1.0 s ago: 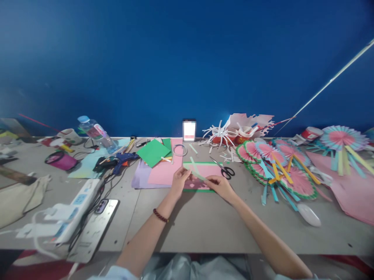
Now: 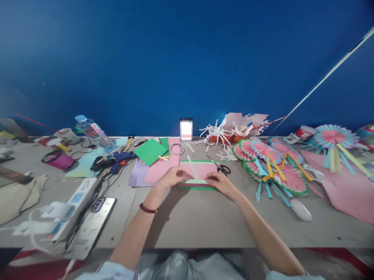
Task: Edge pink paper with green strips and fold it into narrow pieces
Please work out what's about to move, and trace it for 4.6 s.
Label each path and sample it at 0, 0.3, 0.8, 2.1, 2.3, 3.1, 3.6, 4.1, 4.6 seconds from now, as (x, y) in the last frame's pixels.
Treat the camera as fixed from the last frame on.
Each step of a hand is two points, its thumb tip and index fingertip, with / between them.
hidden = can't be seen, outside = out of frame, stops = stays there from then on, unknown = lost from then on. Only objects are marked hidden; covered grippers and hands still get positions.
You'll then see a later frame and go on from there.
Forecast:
right hand: (206, 181)/(205, 181) (207, 183)/(206, 183) (208, 185)/(206, 184) (209, 187)/(207, 185) (209, 186)/(207, 185) (212, 187)/(206, 187) stops

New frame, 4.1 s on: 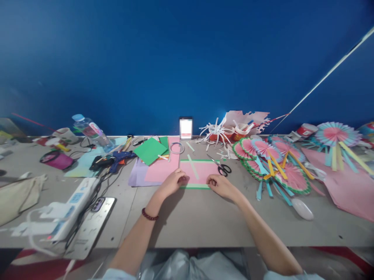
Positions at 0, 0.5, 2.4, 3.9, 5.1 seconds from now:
light green paper strip: (197, 185) (197, 185) (193, 194) (195, 184) (181, 172)
thin roll of tape: (177, 148) (177, 148) (177, 148) hidden (206, 172)
left hand: (186, 181)/(188, 181) (186, 182)/(188, 181) (194, 181)/(190, 183) (193, 186)/(196, 187) (179, 166)/(177, 169)
right hand: (212, 186)/(207, 186) (212, 186)/(207, 186) (179, 152)/(179, 155) unknown

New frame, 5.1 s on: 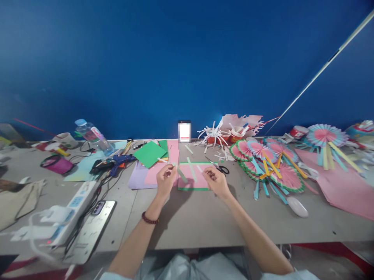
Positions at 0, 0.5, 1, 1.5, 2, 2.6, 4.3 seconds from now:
light green paper strip: (181, 173) (188, 176) (192, 175) (192, 177) (192, 177) (192, 176) (192, 180)
thin roll of tape: (205, 173) (201, 181) (200, 176) (200, 180) (200, 179) (200, 181) hidden
left hand: (179, 167)/(177, 170) (182, 168)/(182, 169) (188, 174)/(189, 175) (191, 176)/(190, 176) stops
right hand: (203, 173)/(204, 175) (194, 182)/(195, 183) stops

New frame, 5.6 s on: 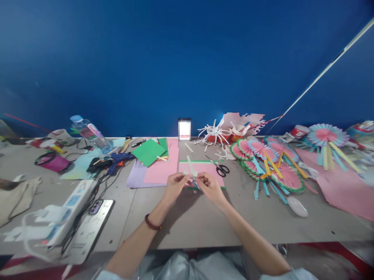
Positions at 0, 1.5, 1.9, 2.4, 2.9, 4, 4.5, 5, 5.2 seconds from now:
light green paper strip: (193, 180) (194, 177) (196, 170) (194, 171) (193, 172) (192, 171) (188, 174) stops

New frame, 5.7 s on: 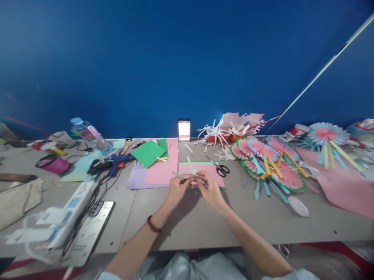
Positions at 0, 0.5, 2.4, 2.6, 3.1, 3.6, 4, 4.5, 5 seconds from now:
light green paper strip: (183, 177) (185, 174) (180, 169) (180, 169) (186, 168) (183, 177) (179, 169) stops

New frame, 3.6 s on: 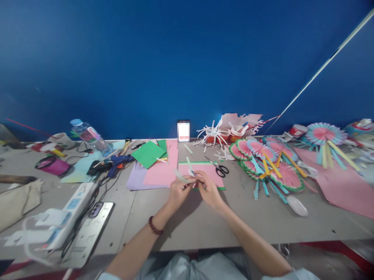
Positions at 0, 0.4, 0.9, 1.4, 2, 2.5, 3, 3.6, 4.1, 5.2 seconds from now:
light green paper strip: (182, 177) (178, 170) (180, 170) (180, 171) (193, 187) (194, 199) (194, 208) (176, 173) (193, 189) (218, 247)
thin roll of tape: (195, 176) (196, 178) (197, 180) (197, 178) (196, 179) (195, 179) (196, 179) (197, 178) (196, 179) (208, 173)
left hand: (194, 182)/(197, 182) (192, 178)/(193, 179) (192, 178)/(191, 182) (194, 180)/(193, 183) (196, 185)/(199, 185) (194, 188)/(200, 186) (194, 190)/(200, 188) (191, 179)/(192, 181) (196, 186)/(199, 185) (212, 217)/(219, 218)
right hand: (198, 183)/(193, 174) (195, 181)/(194, 175) (196, 182)/(194, 175) (197, 183)/(195, 175) (197, 180)/(195, 174) (197, 181)/(194, 175) (196, 182)/(194, 174) (196, 182)/(193, 174) (198, 182)/(195, 172) (208, 171)/(206, 166)

